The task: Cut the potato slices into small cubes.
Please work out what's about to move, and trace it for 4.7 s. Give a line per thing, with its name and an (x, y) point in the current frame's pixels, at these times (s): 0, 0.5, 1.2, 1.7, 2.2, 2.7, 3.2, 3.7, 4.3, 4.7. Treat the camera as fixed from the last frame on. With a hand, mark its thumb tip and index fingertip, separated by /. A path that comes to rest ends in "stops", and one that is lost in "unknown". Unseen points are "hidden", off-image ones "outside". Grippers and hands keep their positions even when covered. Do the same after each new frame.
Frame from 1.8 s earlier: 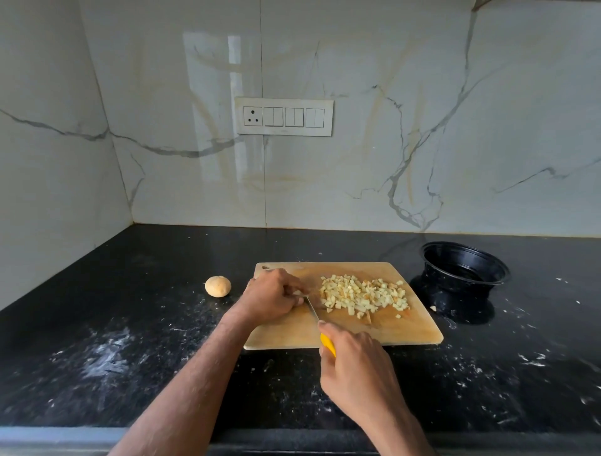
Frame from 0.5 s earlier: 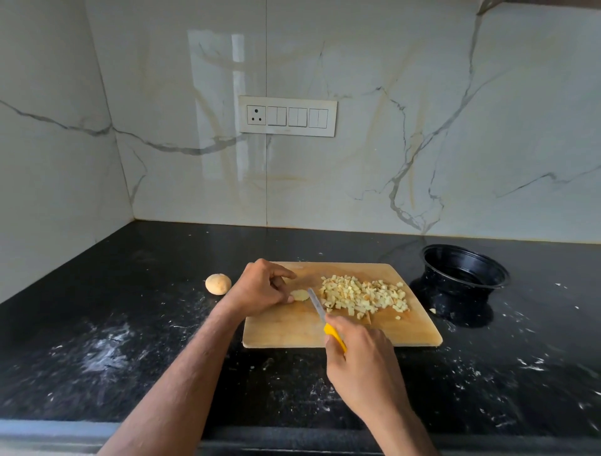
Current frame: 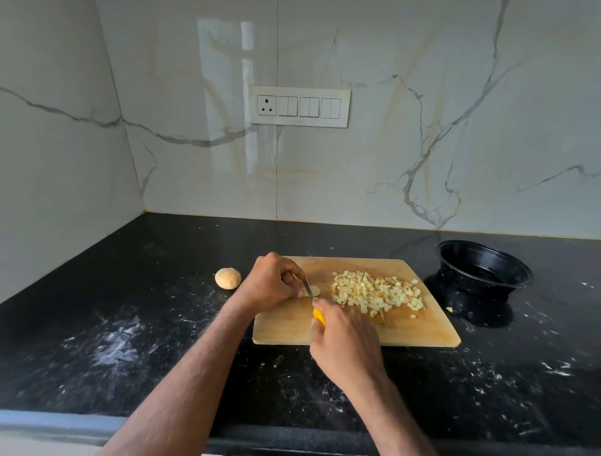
yellow-handled knife: (315, 306) (332, 328) (309, 309) (321, 330) (346, 305) (346, 305) (346, 307) (335, 308) (324, 302) (315, 299)
small stack of potato slices: (309, 291) (308, 292) (309, 291) (311, 292) (312, 291) (324, 292) (315, 294) (305, 295) (305, 292) (303, 291)
left hand: (300, 296)/(305, 281) (299, 298)/(301, 282) (297, 298)/(297, 282) (301, 297)/(302, 282) (320, 291)/(327, 284) (327, 287)/(317, 287) (313, 281)/(312, 278) (298, 303)/(299, 298) (305, 297)/(301, 292) (307, 294)/(304, 283)
right hand: (311, 312)/(310, 290) (327, 338)/(328, 313) (304, 318)/(304, 294) (314, 341)/(316, 317) (341, 313)/(344, 289) (341, 313)/(344, 286) (339, 321)/(340, 291) (335, 325)/(328, 305) (320, 309)/(318, 291) (316, 310)/(311, 293)

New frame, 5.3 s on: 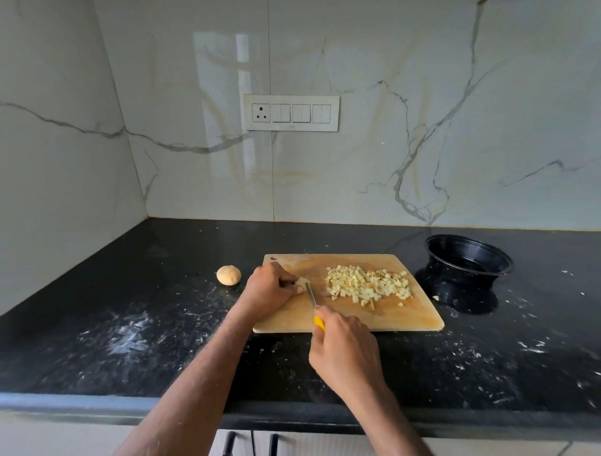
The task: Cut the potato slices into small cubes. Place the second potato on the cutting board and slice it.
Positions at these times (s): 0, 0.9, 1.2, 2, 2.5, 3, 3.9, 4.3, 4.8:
yellow-handled knife: (316, 311) (306, 301) (319, 323) (324, 293) (350, 286) (354, 295) (340, 296) stops
small round potato: (228, 275) (228, 275) (228, 275) (228, 275) (228, 275) (228, 275) (234, 273) (292, 276) (306, 275)
pile of diced potato: (367, 284) (367, 284) (367, 284) (367, 282) (379, 279) stops
left hand: (301, 286)/(298, 275) (297, 287)/(295, 280) (296, 283)/(295, 281) (277, 274)/(286, 272) (278, 277)/(288, 275) (277, 277)/(288, 275) (242, 279)/(231, 259) (286, 292)/(301, 264) (302, 282)/(313, 266)
right hand: (312, 321)/(311, 301) (303, 308)/(302, 290) (315, 332)/(315, 311) (323, 301)/(320, 285) (351, 290)/(350, 278) (353, 298)/(355, 283) (336, 301)/(337, 286) (335, 302)/(335, 285) (333, 300)/(334, 281)

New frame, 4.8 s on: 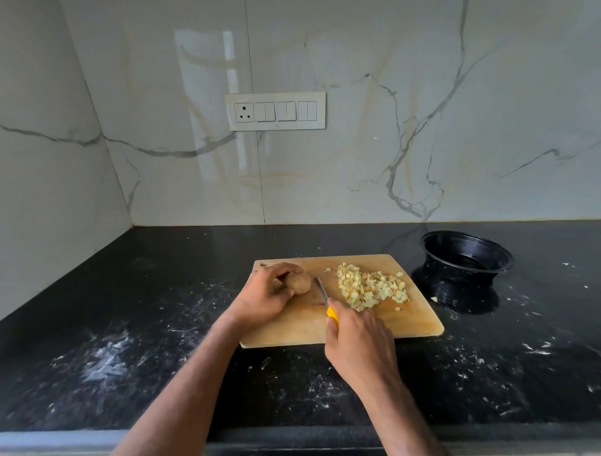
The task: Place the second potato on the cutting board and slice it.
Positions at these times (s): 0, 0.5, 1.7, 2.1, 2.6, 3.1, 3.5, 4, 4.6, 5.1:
yellow-handled knife: (329, 305) (327, 310) (312, 303) (316, 299) (309, 288) (315, 304) (308, 289) (303, 287) (309, 299) (304, 288)
left hand: (293, 289)/(303, 272) (300, 286)/(302, 271) (302, 286)/(293, 291) (298, 288)/(296, 283) (299, 287)/(291, 269) (300, 288)/(293, 272) (298, 288)/(293, 285) (299, 286)/(292, 271) (297, 288)/(288, 287) (299, 287)/(290, 276)
right hand: (325, 309)/(325, 288) (324, 314)/(327, 311) (311, 315)/(311, 293) (313, 312)/(316, 283) (309, 302)/(309, 276) (312, 316)/(315, 288) (306, 302)/(308, 277) (304, 298)/(304, 272) (307, 313)/(311, 284) (304, 303)/(304, 276)

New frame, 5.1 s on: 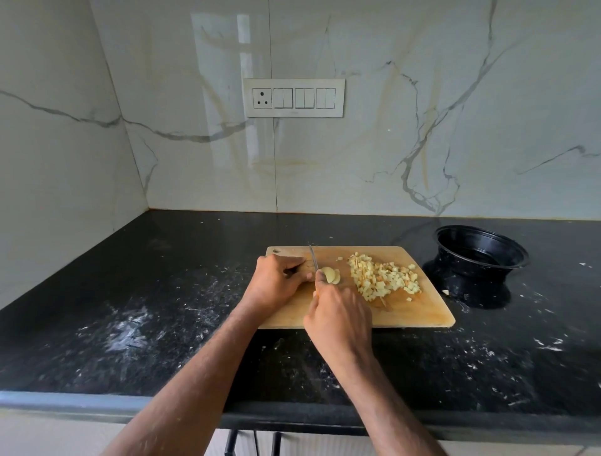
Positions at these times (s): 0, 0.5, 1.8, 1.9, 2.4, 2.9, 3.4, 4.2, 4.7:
yellow-handled knife: (317, 275) (324, 298) (313, 283) (314, 285) (323, 286) (315, 275) (317, 276) (313, 280) (318, 287)
right hand: (318, 288)/(318, 263) (321, 314)/(320, 296) (314, 289)/(311, 282) (312, 294)/(310, 290) (319, 293)/(322, 272) (310, 289)/(316, 261) (316, 283)/(315, 277) (313, 288)/(311, 281) (319, 290)/(317, 299)

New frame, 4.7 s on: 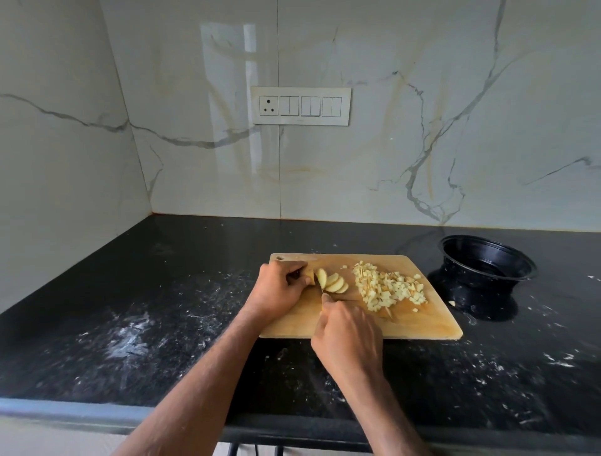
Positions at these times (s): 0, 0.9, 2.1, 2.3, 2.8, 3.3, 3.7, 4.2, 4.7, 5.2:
yellow-handled knife: (323, 296) (321, 282) (317, 290) (318, 290) (319, 295) (321, 294) stops
left hand: (307, 278)/(304, 262) (313, 285)/(303, 266) (309, 283)/(305, 266) (310, 285)/(307, 265) (306, 276)/(307, 270) (310, 284)/(310, 270) (308, 280)/(307, 272) (310, 287)/(312, 263) (310, 281)/(310, 282) (304, 288)/(300, 258)
right hand: (324, 300)/(321, 308) (317, 293)/(322, 268) (317, 299)/(314, 292) (317, 301)/(313, 290) (319, 305)/(317, 304) (321, 300)/(318, 307) (315, 307)/(318, 304) (322, 303)/(321, 295) (321, 300)/(321, 292) (320, 300)/(323, 281)

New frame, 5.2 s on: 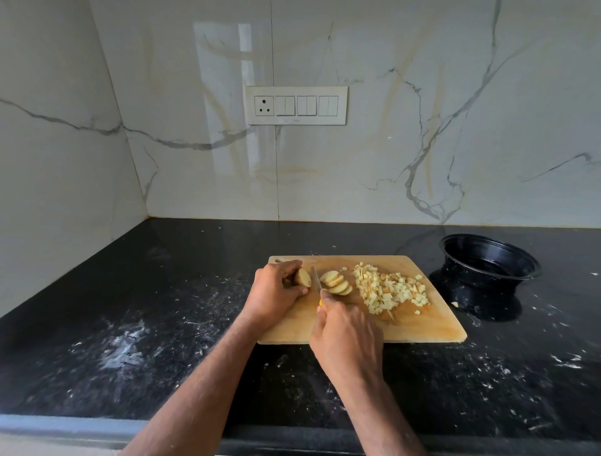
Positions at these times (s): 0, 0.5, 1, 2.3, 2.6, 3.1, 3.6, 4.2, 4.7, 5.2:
yellow-handled knife: (321, 293) (322, 292) (315, 283) (312, 290) (313, 290) (315, 290) (318, 282) (311, 280) (306, 278) (303, 279)
left hand: (304, 291)/(299, 261) (305, 284)/(304, 265) (304, 281)/(303, 266) (303, 277)/(308, 267) (300, 278)/(302, 271) (299, 273)/(299, 261) (303, 277)/(300, 265) (299, 276)/(298, 265) (293, 275)/(294, 266) (292, 272)/(293, 265)
right hand: (319, 304)/(323, 284) (319, 300)/(322, 279) (312, 296)/(316, 270) (312, 295)/(308, 299) (316, 294)/(312, 298) (315, 290)/(313, 296) (315, 290)/(318, 272) (309, 290)/(310, 271) (305, 283)/(304, 284) (302, 283)/(300, 280)

